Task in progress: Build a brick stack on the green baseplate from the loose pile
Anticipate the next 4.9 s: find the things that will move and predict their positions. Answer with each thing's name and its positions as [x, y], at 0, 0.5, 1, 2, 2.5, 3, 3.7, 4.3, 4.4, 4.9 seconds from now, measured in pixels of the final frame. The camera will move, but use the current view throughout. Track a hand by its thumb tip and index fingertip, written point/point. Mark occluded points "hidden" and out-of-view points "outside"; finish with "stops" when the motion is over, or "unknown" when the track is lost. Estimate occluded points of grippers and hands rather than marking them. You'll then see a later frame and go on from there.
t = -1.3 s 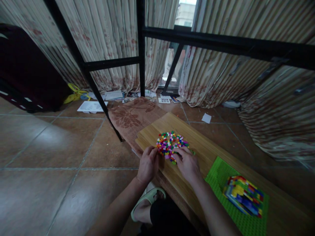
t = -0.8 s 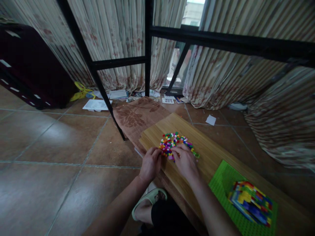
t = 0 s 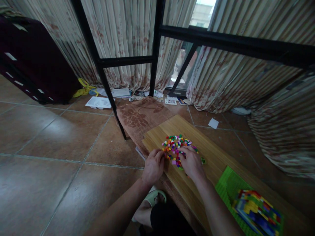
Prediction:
small yellow brick: hidden hidden [175, 170] [235, 206] [261, 217] [254, 209] [261, 215] [259, 215] [258, 214] hidden
left hand: [163, 158]/[167, 154] [164, 155]/[167, 155] [175, 172]/[175, 170] [235, 210]/[237, 206] [260, 221]/[263, 217] [252, 215]/[257, 210] [259, 218]/[263, 214] [257, 217]/[262, 216] [258, 218]/[264, 217] [261, 217]/[266, 221]
right hand: [181, 153]/[177, 150] [192, 182]/[189, 175] [202, 196]/[195, 189] outside outside outside outside outside outside outside

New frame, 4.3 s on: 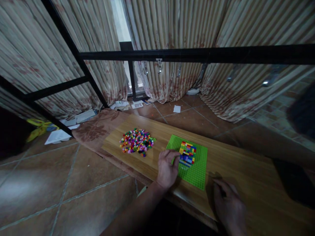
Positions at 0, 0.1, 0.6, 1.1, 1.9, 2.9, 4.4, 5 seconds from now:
left hand: [178, 158]/[181, 156] [179, 158]/[182, 156] [182, 157]/[186, 157] [181, 158]/[186, 156] [176, 157]/[181, 153] [176, 168]/[178, 166] [182, 156]/[185, 156] [182, 158]/[185, 157]

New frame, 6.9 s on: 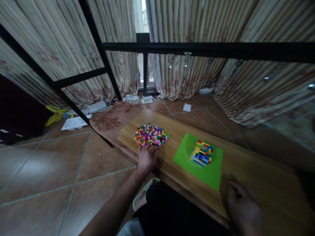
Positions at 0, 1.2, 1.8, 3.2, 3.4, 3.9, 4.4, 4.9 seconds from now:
small orange brick: hidden hidden hidden hidden hidden hidden [169, 149] [196, 150]
left hand: [158, 150]/[159, 150] [199, 157]/[202, 157] [199, 156]/[200, 158] [191, 156]/[193, 153] [170, 155]/[172, 153] [159, 150]/[158, 148] [168, 150]/[170, 150] [194, 152]/[197, 151]

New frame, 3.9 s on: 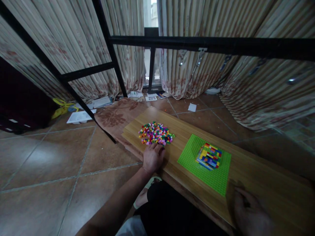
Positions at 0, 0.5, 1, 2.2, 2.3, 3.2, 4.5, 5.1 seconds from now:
small orange brick: hidden [175, 150] [203, 153] [205, 155] [205, 155] [204, 153] hidden hidden
left hand: [163, 150]/[163, 148] [173, 151]/[175, 151] [200, 155]/[204, 154] [203, 157]/[205, 157] [204, 157]/[205, 157] [204, 153]/[202, 154] [206, 154]/[201, 153] [207, 152]/[201, 153]

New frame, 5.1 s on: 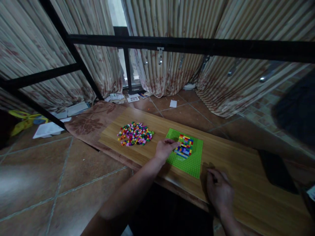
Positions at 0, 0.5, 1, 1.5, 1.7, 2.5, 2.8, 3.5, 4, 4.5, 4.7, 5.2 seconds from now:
small pink brick: hidden hidden hidden hidden hidden hidden hidden hidden [145, 140] [174, 153] [178, 152] [182, 146]
left hand: [181, 143]/[177, 145] [177, 145]/[177, 147] [179, 145]/[179, 146] [178, 145]/[179, 146] [172, 143]/[174, 147] [143, 142]/[143, 141] [143, 141]/[144, 142] [141, 138]/[142, 140] [144, 138]/[144, 144] [177, 154]/[173, 154] [180, 152]/[176, 151] [185, 148]/[182, 146]

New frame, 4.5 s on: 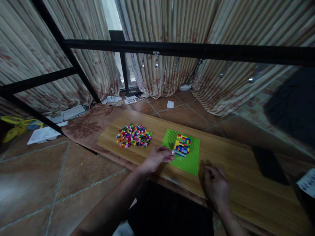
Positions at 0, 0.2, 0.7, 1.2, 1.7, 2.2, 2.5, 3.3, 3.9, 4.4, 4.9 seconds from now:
small pink brick: [173, 153] [176, 152] [180, 145] [179, 146] [173, 147] [142, 149] hidden hidden hidden hidden hidden
left hand: [175, 153]/[171, 154] [178, 151]/[175, 150] [183, 147]/[180, 145] [179, 147]/[181, 146] [171, 147]/[173, 147] [142, 150]/[143, 150] [136, 145]/[139, 143] [146, 144]/[146, 144] [121, 141]/[119, 136] [119, 132]/[118, 128] [118, 132]/[120, 131]

